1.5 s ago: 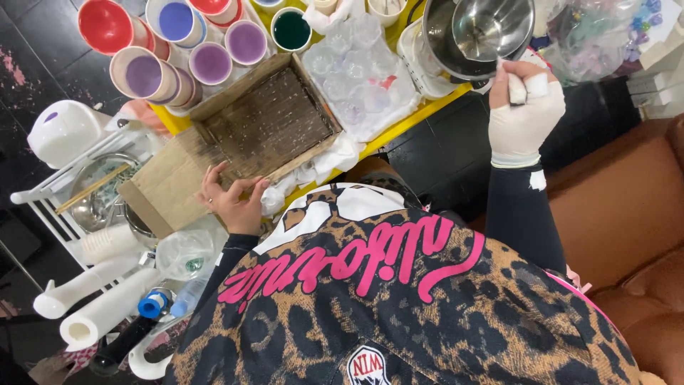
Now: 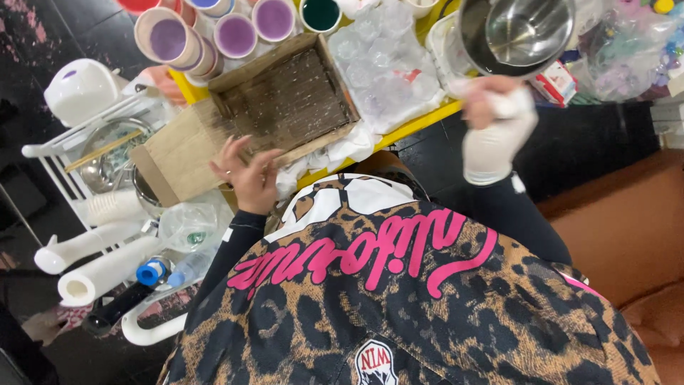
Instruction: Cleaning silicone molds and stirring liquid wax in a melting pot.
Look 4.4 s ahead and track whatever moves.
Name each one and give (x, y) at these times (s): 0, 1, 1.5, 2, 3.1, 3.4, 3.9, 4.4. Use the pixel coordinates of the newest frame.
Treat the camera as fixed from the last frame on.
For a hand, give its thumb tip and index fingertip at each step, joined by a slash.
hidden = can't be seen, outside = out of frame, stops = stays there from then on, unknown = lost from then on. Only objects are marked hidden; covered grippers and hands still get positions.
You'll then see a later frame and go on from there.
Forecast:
thin metal spoon with tissue-wrapped handle: (457, 83) (345, 118) (344, 114) (340, 107) (316, 73) (301, 76) (299, 72) (294, 68)
left hand: (274, 163)/(278, 156) (279, 170)/(293, 164) stops
right hand: (475, 91)/(477, 88) (351, 123)/(359, 114) (352, 116)/(360, 109) (332, 110)/(345, 108) (311, 97)/(330, 89) (305, 100)/(318, 93) (307, 93)/(313, 87) (301, 86)/(309, 79)

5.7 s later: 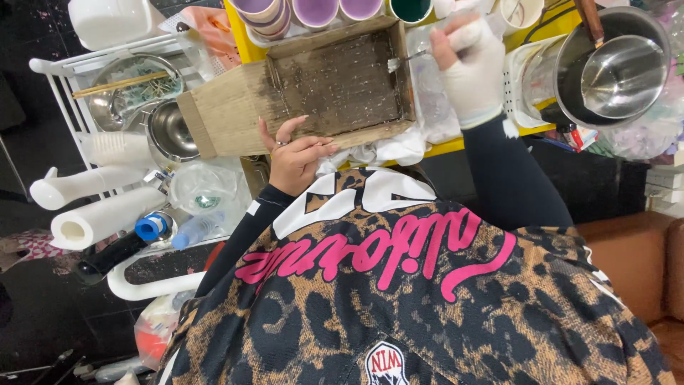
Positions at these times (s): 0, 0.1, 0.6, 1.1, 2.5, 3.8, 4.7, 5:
thin metal spoon with tissue-wrapped handle: (423, 52) (424, 59) (406, 81) (396, 88) (398, 89) (392, 92) (393, 105) (395, 99)
right hand: (433, 36)/(445, 51) (425, 57)/(434, 63) (397, 71)/(399, 65) (389, 106)/(390, 98) (393, 118)/(392, 104) (377, 121)/(376, 112) (388, 145)/(381, 125) (386, 138)/(386, 128)

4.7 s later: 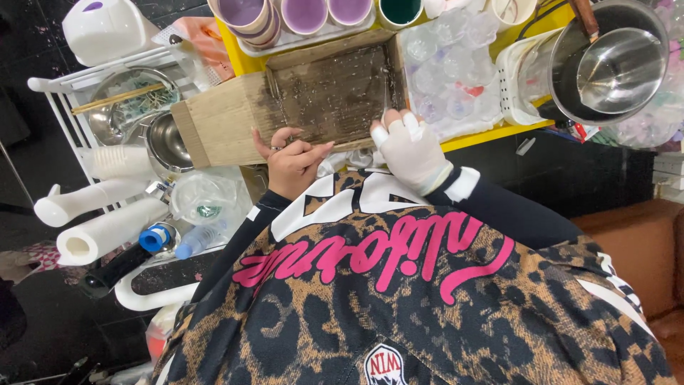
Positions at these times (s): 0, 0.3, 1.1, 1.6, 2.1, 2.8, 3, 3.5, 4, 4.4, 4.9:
thin metal spoon with tissue-wrapped handle: (386, 105) (389, 99) (397, 111) (403, 129) (399, 116) (399, 110) (400, 114) (433, 110) (449, 104) (587, 92) (596, 84)
left hand: (325, 152)/(331, 146) (327, 151)/(331, 146) (327, 152)/(334, 145) (328, 151)/(334, 145) (329, 152)/(335, 145) (329, 151)/(334, 146) (329, 152)/(333, 147) (328, 151)/(333, 145) (323, 151)/(326, 143) (299, 152)/(297, 136) (370, 96)/(374, 83)
right hand: (383, 146)/(375, 126) (382, 138)/(381, 128) (396, 145)/(392, 138) (401, 155)/(398, 155) (393, 153)/(393, 146) (395, 143)/(395, 138) (394, 147)/(395, 142) (441, 136)/(441, 134) (465, 116)/(473, 109) (612, 114)/(643, 104) (604, 97)/(634, 100)

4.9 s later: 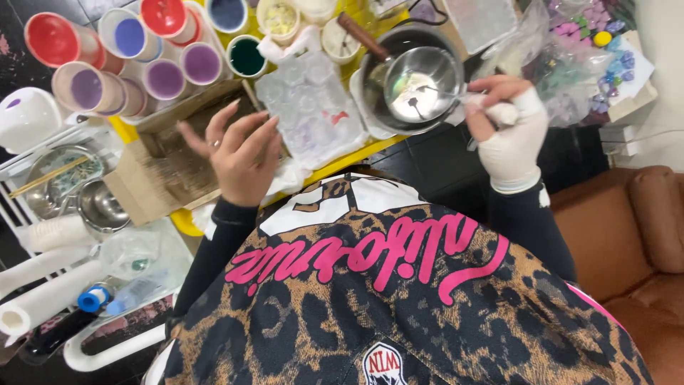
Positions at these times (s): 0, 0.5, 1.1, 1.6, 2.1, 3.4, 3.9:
thin metal spoon with tissue-wrapped handle: (462, 97) (431, 104) (419, 105) (416, 108) (399, 126) (400, 130) (384, 151)
small steel saucepan with wooden handle: (421, 84) (422, 89) (414, 78) (400, 82) (377, 90) (373, 92) (371, 97)
left hand: (279, 136)/(278, 125) (350, 67)/(363, 43) (336, 81)/(338, 73) (334, 93)/(332, 89) (324, 96)/(323, 93) stops
right hand: (471, 107)/(493, 106) (436, 117)/(446, 110) (429, 117)/(440, 111) (422, 131)/(436, 127) (408, 139)/(422, 140) (419, 153)/(437, 152) (398, 175)/(406, 175)

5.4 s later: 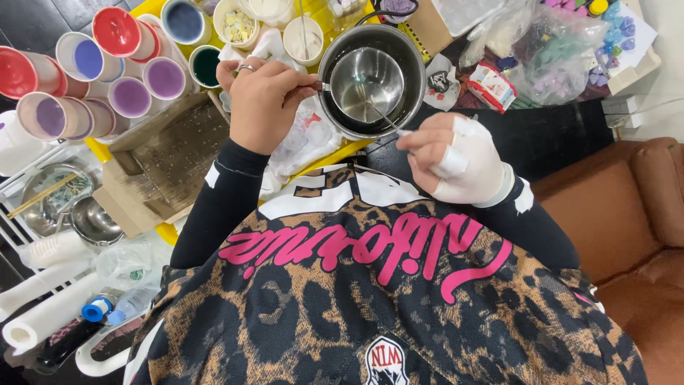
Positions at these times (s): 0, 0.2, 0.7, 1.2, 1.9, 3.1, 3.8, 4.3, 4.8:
thin metal spoon with tissue-wrapped handle: (395, 128) (380, 132) (371, 138) (388, 142) (400, 132) (421, 119) (402, 115) (397, 100) (394, 102)
right hand: (409, 161)/(422, 165) (391, 159)/(405, 162) (386, 175)/(388, 171) (406, 179)/(408, 180) (419, 163)/(431, 168) (434, 143)/(455, 150) (414, 120)/(421, 113) (400, 120)/(414, 109) (416, 92)/(419, 93)

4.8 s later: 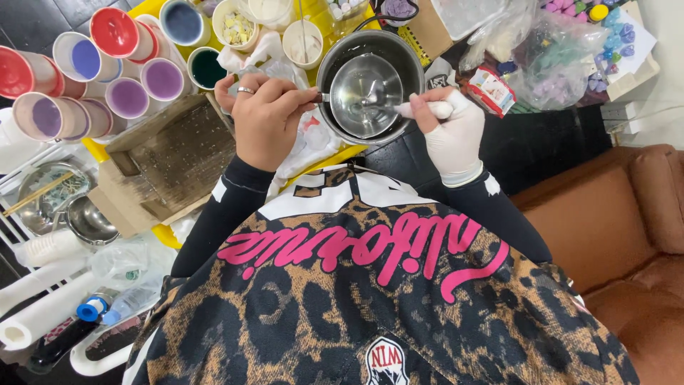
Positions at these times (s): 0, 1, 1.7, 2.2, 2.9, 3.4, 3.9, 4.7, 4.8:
thin metal spoon with tissue-wrapped handle: (398, 108) (394, 102) (389, 102) (390, 91) (396, 120) (394, 123) (401, 119) (388, 107) (401, 93)
right hand: (419, 99)/(422, 100) (411, 86)/(414, 89) (408, 84)/(411, 87) (405, 86)/(408, 86) (401, 134)/(406, 128) (398, 144)/(403, 140) (402, 130)/(412, 128) (405, 94)/(405, 96) (412, 85)/(410, 89)

